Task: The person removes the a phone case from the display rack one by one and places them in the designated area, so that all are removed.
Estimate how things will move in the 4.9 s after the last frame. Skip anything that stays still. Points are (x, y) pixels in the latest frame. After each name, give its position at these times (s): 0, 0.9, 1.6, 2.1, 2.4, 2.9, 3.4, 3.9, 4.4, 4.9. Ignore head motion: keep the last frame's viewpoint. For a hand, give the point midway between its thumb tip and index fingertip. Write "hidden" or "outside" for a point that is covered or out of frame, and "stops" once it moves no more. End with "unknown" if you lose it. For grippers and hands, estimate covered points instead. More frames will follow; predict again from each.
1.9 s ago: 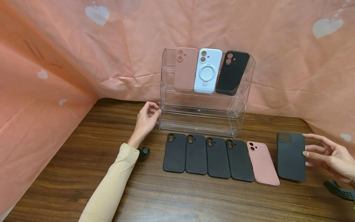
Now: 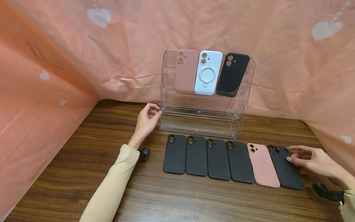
black phone case: (286, 167) (285, 158) stops
pink phone case: (186, 71) (186, 71) (186, 71) (186, 71) (186, 71) (187, 71) (187, 72) (188, 72) (189, 67) (192, 63)
left hand: (164, 111) (165, 93) (175, 75) (179, 67) (178, 66) (181, 65) (183, 64) (182, 66) (181, 63) (182, 61)
right hand: (290, 153) (271, 129) (252, 122) (247, 120) (244, 121) stops

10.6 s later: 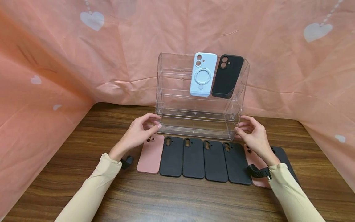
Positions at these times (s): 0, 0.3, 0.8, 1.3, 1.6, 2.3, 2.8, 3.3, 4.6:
light blue phone case with ring stand: (203, 75) (203, 75) (203, 75) (203, 75) (203, 75) (203, 75) (204, 74) (203, 74) (205, 67)
left hand: (165, 123) (170, 116) (179, 101) (186, 89) (190, 83) (195, 71) (195, 68) (196, 70) (198, 64)

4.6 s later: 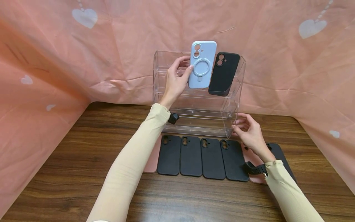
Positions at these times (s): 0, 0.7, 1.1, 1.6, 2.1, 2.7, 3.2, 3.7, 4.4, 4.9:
light blue phone case with ring stand: (202, 65) (201, 76) (195, 83) (188, 88) (181, 93) (175, 99) (172, 105) (164, 111) (153, 119) (143, 127)
left hand: (194, 62) (192, 71) (186, 78) (180, 83) (172, 87) (166, 93) (163, 98) (156, 104) (146, 111) (137, 120)

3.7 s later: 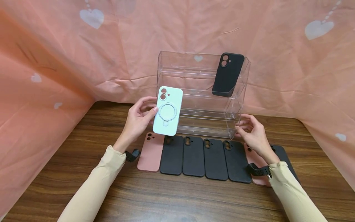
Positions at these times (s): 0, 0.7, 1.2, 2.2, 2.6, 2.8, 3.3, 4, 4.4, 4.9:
light blue phone case with ring stand: (168, 111) (157, 118) (146, 127) (130, 142) (129, 144) (129, 144) (129, 147) (131, 149) (131, 149) (133, 152)
left hand: (160, 103) (150, 110) (140, 119) (128, 132) (128, 137) (128, 139) (127, 142) (129, 146) (130, 143) (145, 121)

